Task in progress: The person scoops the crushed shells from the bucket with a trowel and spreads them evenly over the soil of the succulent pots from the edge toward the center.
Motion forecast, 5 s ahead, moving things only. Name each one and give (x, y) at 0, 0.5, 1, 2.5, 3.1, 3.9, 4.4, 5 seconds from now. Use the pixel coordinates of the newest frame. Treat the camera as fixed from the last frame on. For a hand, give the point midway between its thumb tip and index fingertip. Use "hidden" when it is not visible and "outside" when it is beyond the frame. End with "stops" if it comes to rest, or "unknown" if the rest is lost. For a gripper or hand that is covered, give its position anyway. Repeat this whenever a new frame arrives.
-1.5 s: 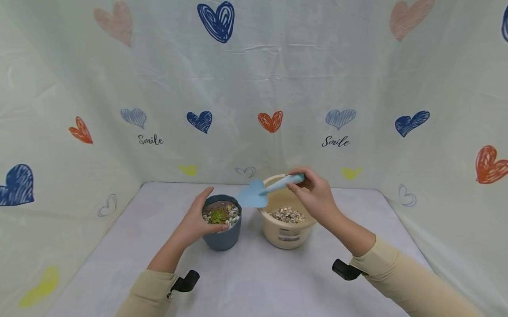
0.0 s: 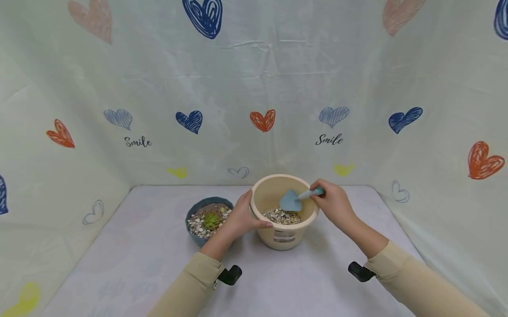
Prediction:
light blue plastic trowel: (298, 198) (293, 205) (292, 213) (296, 207) (291, 196) (254, 189) (233, 196) (220, 201)
left hand: (263, 206) (262, 206) (262, 206) (262, 206) (245, 200) (204, 198) (189, 210) (193, 217)
right hand: (310, 195) (303, 204) (303, 206) (319, 192) (318, 179) (278, 173) (252, 178) (234, 181)

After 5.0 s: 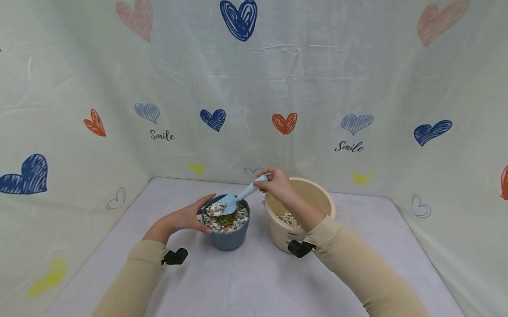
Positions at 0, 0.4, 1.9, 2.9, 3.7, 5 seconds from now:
light blue plastic trowel: (237, 199) (234, 198) (235, 193) (238, 193) (263, 188) (312, 211)
blue pot with succulent: (225, 225) (227, 225) (232, 228) (235, 229) (240, 224) (240, 224)
left hand: (210, 213) (210, 215) (213, 221) (219, 222) (224, 208) (285, 205)
right hand: (253, 181) (246, 178) (239, 174) (241, 175) (277, 172) (326, 206)

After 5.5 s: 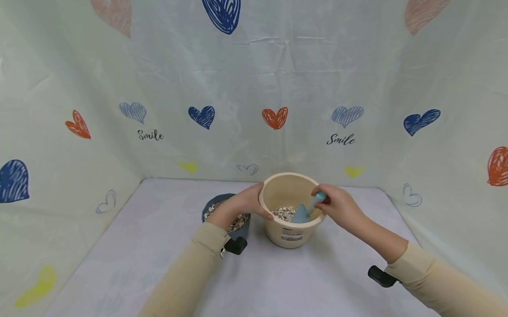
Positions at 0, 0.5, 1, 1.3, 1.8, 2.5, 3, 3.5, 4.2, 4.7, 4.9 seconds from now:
light blue plastic trowel: (307, 211) (309, 213) (305, 216) (300, 216) (298, 212) (298, 206) (302, 205) (303, 199) (271, 196) (251, 198) (246, 198)
left hand: (272, 202) (264, 196) (264, 196) (264, 197) (264, 197) (264, 197) (265, 198) (252, 192) (215, 199) (208, 213) (209, 214)
right hand: (313, 203) (317, 207) (313, 209) (314, 205) (315, 202) (324, 199) (331, 198) (333, 192) (298, 187) (272, 186) (265, 185)

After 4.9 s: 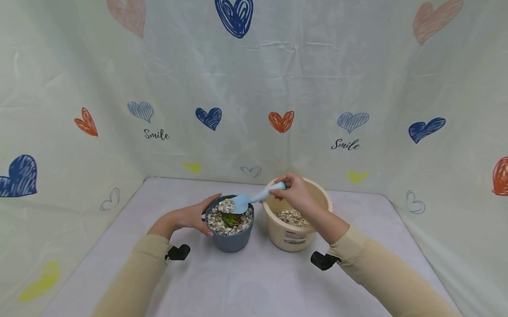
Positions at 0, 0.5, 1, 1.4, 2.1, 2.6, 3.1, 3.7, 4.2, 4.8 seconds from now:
light blue plastic trowel: (251, 200) (245, 198) (239, 198) (240, 198) (239, 195) (241, 194) (243, 193) (251, 189) (281, 185) (312, 196)
blue pot with succulent: (230, 225) (230, 225) (231, 226) (232, 227) (234, 227) (236, 227) (237, 226) stops
left hand: (213, 214) (214, 215) (216, 215) (217, 216) (219, 217) (221, 218) (222, 218) (223, 218) (233, 200) (280, 205)
right hand: (270, 188) (260, 185) (252, 181) (250, 180) (247, 177) (249, 175) (250, 173) (261, 171) (300, 170) (332, 187)

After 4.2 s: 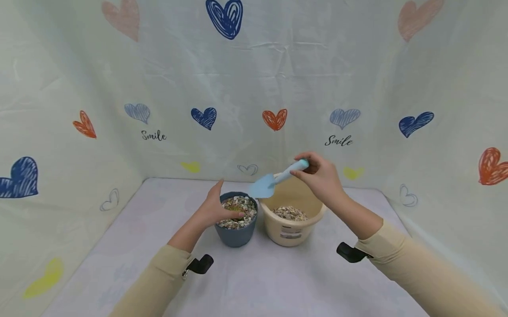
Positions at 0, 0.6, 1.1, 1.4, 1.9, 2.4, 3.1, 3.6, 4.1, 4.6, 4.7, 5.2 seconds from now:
light blue plastic trowel: (275, 181) (305, 191) (307, 206) (307, 202) (295, 203) (292, 208) (291, 210) (294, 206) (299, 204) (305, 199) (307, 198) (309, 194)
left hand: (229, 197) (274, 201) (268, 199) (264, 197) (263, 196) (263, 197) (263, 197) (263, 196) (264, 196) (258, 192) (255, 191) (232, 188)
right hand: (292, 166) (324, 182) (317, 195) (314, 194) (305, 202) (304, 207) (305, 202) (314, 197) (320, 193) (327, 185) (328, 184) (332, 179)

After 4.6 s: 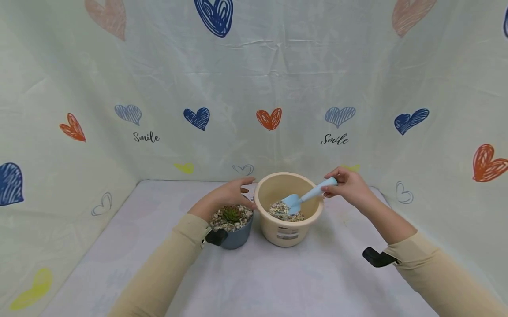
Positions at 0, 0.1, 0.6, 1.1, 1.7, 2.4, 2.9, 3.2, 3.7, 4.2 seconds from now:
light blue plastic trowel: (302, 199) (303, 198) (305, 193) (298, 184) (268, 187) (247, 194) (240, 195) (236, 194) (234, 193) (233, 191)
left hand: (254, 193) (250, 191) (227, 190) (216, 204) (216, 210) stops
right hand: (323, 184) (324, 183) (328, 178) (325, 170) (293, 172) (263, 180) (252, 178) (247, 176) (241, 172) (238, 171)

